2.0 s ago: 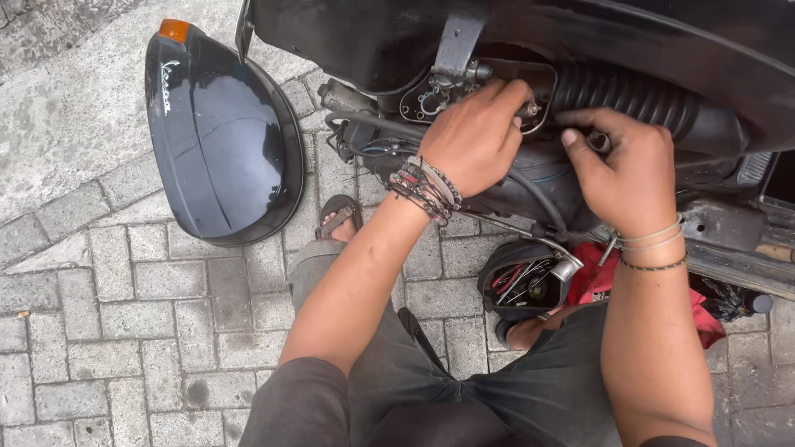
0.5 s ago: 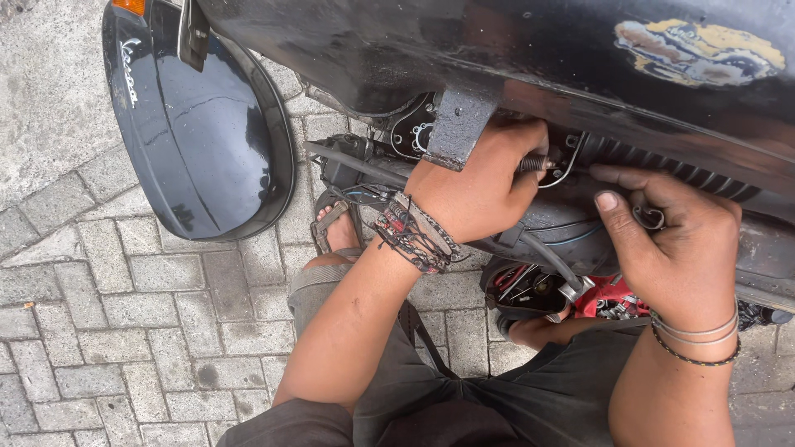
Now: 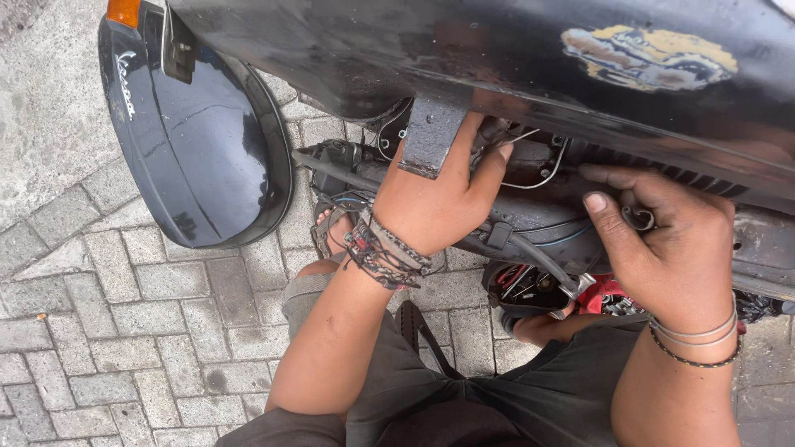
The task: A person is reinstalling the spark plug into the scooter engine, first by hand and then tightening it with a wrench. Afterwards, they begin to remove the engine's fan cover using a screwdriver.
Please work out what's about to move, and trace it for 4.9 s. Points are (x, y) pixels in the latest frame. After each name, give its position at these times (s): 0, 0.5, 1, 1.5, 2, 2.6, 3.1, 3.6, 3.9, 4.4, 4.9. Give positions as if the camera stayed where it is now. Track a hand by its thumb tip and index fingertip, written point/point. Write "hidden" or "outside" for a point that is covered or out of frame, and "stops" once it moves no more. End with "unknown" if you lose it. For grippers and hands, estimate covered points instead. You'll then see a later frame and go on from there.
spark plug: (489, 134) (505, 149) (499, 178) (502, 167) (519, 162) (529, 165) (521, 160) (516, 169) (565, 198) (617, 205) (613, 199)
short dark gray tube: (640, 217) (638, 219) (677, 218) (675, 221) (650, 221) (654, 221) (663, 233) (719, 240) (664, 246) (732, 222) (724, 214)
thin metal cable: (522, 135) (567, 186) (577, 184) (581, 167) (564, 159) (569, 167) (569, 160) (569, 172) (634, 191) (643, 184) (651, 179)
left hand: (506, 147)/(492, 102) (516, 163)/(509, 127) (500, 189)/(511, 169) (518, 170)/(515, 172) (531, 167)/(520, 167) (538, 173)/(537, 170) (536, 171)/(524, 170) (531, 180)/(526, 180) (586, 208)/(580, 200) (598, 200)/(604, 192) (588, 185)/(594, 187)
right hand: (595, 193)/(589, 173) (595, 195)/(590, 182) (615, 189)/(609, 172) (615, 190)/(611, 179) (599, 193)/(599, 180) (602, 197)/(600, 180) (615, 219)/(611, 194) (689, 204)/(685, 196) (644, 215)/(638, 196) (686, 199)/(674, 197) (692, 183)/(690, 195)

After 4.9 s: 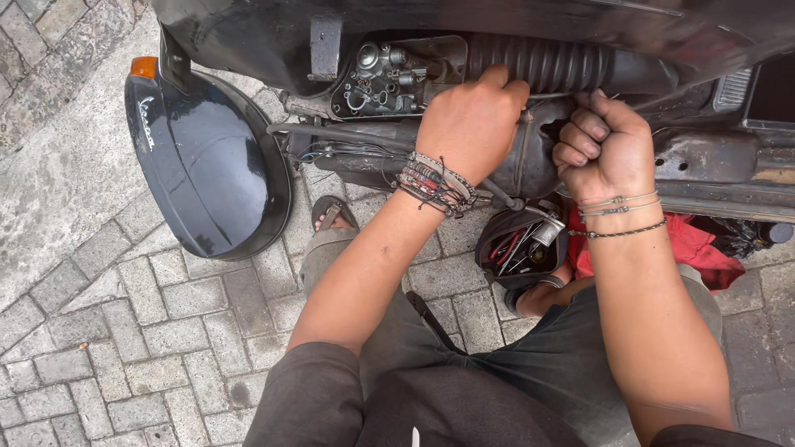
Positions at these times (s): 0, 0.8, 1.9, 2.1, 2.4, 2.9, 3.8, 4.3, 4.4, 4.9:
spark plug: (524, 117) hidden (435, 119) (418, 102) (408, 102) (467, 105) (410, 93) (409, 97) (396, 96) (361, 128)
short dark gray tube: (621, 113) (611, 106) (542, 120) (540, 121) (518, 119) (527, 89) (526, 100) (483, 101) (491, 101) (520, 101)
thin metal cable: (553, 96) (549, 99) (481, 116) (479, 95) (460, 82) (481, 83) (494, 69) (459, 73) (423, 67) (417, 92)
left hand: (502, 110)/(506, 110) (500, 100)/(507, 100) (429, 125)/(432, 121) (417, 104)/(414, 76) (415, 101)/(414, 88) (458, 118)/(451, 97) (401, 100)/(408, 70) (419, 92)/(413, 83) (399, 92)/(395, 87) (356, 139)/(342, 125)
right hand: (592, 95)/(592, 105) (576, 91)/(588, 116) (525, 112)/(526, 103) (522, 110)/(523, 103) (483, 114)/(492, 93) (486, 66)/(500, 92) (488, 82)/(499, 101) (441, 85)/(441, 90) (451, 84)/(454, 84) (479, 81)/(480, 82)

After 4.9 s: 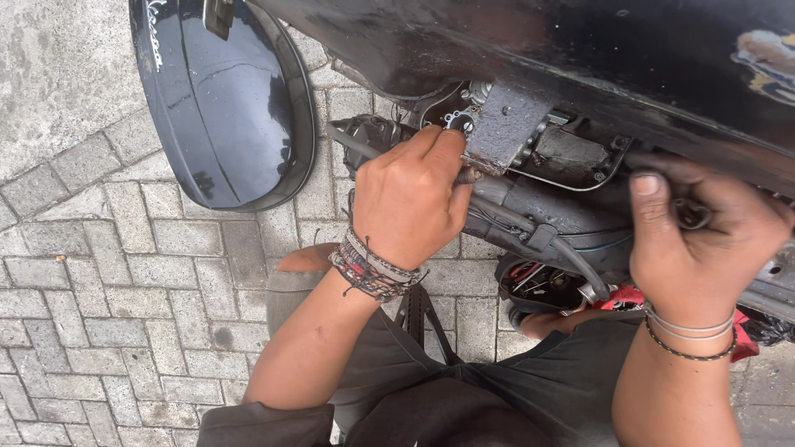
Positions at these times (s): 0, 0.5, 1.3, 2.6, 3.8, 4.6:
spark plug: (467, 176) (477, 177) (493, 188) (490, 213) hidden hidden
short dark gray tube: (691, 214) (571, 187) hidden (648, 228) (686, 270) (681, 267)
thin metal cable: (560, 158) (537, 177) (539, 179) (579, 208) (577, 206) (570, 202)
left hand: (454, 184)/(445, 168) (472, 178)/(455, 166) (491, 191)/(476, 184) (491, 211)/(474, 199) (499, 245)/(534, 193) (500, 255)/(510, 248)
right hand: (643, 166)/(637, 160) (553, 188)/(552, 189) (578, 174)/(547, 168) (590, 219)/(601, 206) (633, 249)/(648, 271) (624, 249)/(629, 268)

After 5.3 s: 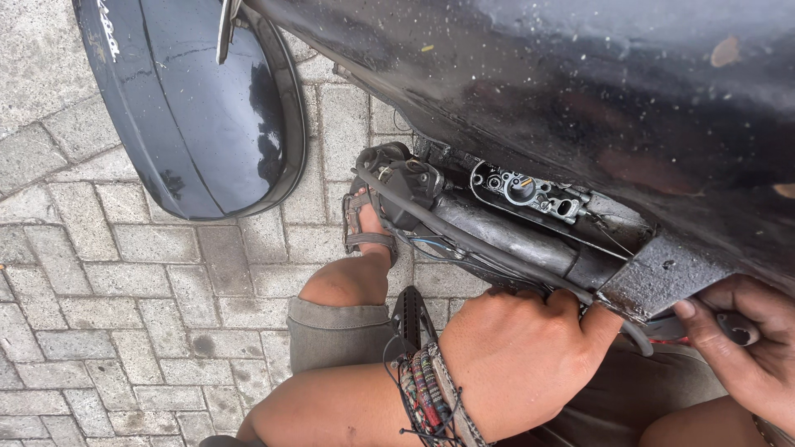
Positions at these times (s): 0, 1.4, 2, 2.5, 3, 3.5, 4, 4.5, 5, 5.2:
spark plug: hidden hidden hidden (668, 311) (619, 418) (568, 387) (528, 369) (568, 403) (601, 421) (610, 427)
short dark gray tube: (738, 330) (742, 329) (751, 334) (760, 339) (655, 422) (634, 417) (595, 381) hidden hidden hidden
thin metal cable: (609, 235) (608, 240) hidden hidden outside outside hidden hidden hidden hidden
left hand: (576, 330)/(594, 314) (569, 328)/(602, 300) (575, 330)/(584, 321) (632, 331)/(690, 299) (621, 438)/(662, 409) (578, 392)/(612, 381) (545, 367)/(561, 366) (564, 407)/(560, 400) (592, 430)/(600, 417) (604, 438)/(610, 429)
right hand: (681, 304)/(681, 322) (681, 305)/(685, 329) (714, 311)/(708, 285) (747, 346)/(741, 324) outside/(635, 421) (624, 423)/(627, 410) (577, 374)/(569, 368) (602, 364)/(583, 371) (630, 392)/(601, 375) (641, 429)/(638, 410)

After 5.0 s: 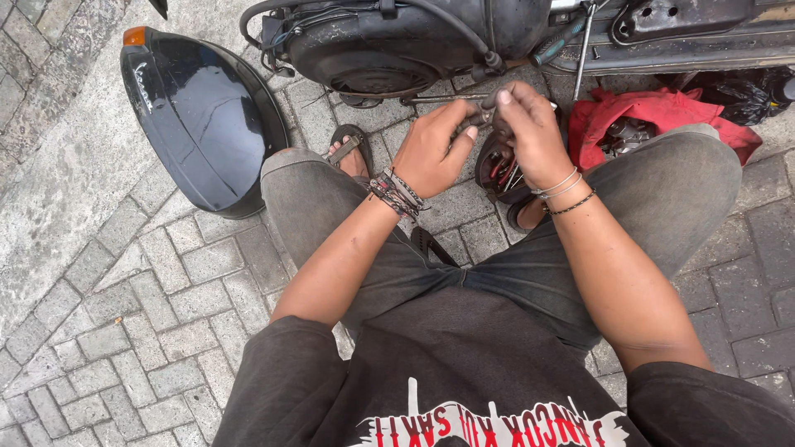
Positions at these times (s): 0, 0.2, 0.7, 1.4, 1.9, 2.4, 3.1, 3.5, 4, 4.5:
spark plug: (477, 119) (475, 109) (467, 104) (442, 99) (447, 99) (449, 93) (452, 97) (453, 95) (453, 105) (444, 121)
short dark gray tube: hidden hidden (495, 99) (489, 97) (493, 101) (482, 96) (482, 99) (482, 98) (479, 103) (480, 104)
left hand: (471, 128)/(479, 120) (477, 123)/(479, 114) (461, 113)/(472, 100) (465, 103)/(468, 91) (466, 99)/(469, 104) (454, 105)/(458, 106) (456, 107)/(458, 108) (458, 105)/(459, 110) (455, 113)/(445, 123) (455, 114)/(462, 135)
right hand: (503, 96)/(487, 106) (516, 110)/(510, 100) (496, 106)/(501, 93) (480, 110)/(491, 93) (476, 103)/(493, 98) (466, 94)/(473, 92) (470, 95)/(474, 98) (472, 94)/(475, 96) (467, 101)/(471, 105) (462, 110)/(470, 104)

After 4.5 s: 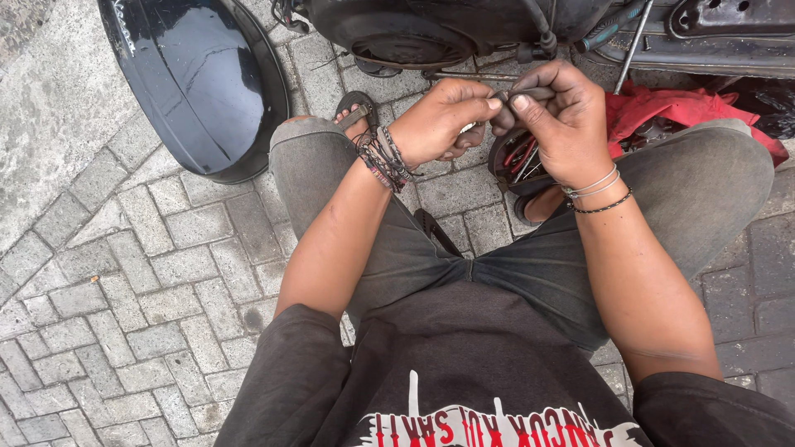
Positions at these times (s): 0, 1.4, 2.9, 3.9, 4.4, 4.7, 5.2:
left hand: (501, 103)/(505, 127) (501, 106)/(500, 131) (500, 113)/(498, 126) (502, 120)/(497, 132) (496, 129)/(482, 125) (498, 131)/(483, 123) (501, 124)/(483, 121)
right hand: (510, 98)/(520, 92) (510, 101)/(520, 103) (514, 98)/(521, 99) (517, 102)/(523, 104) (514, 106)/(522, 106) (516, 109)/(522, 108) (520, 107)/(529, 105)

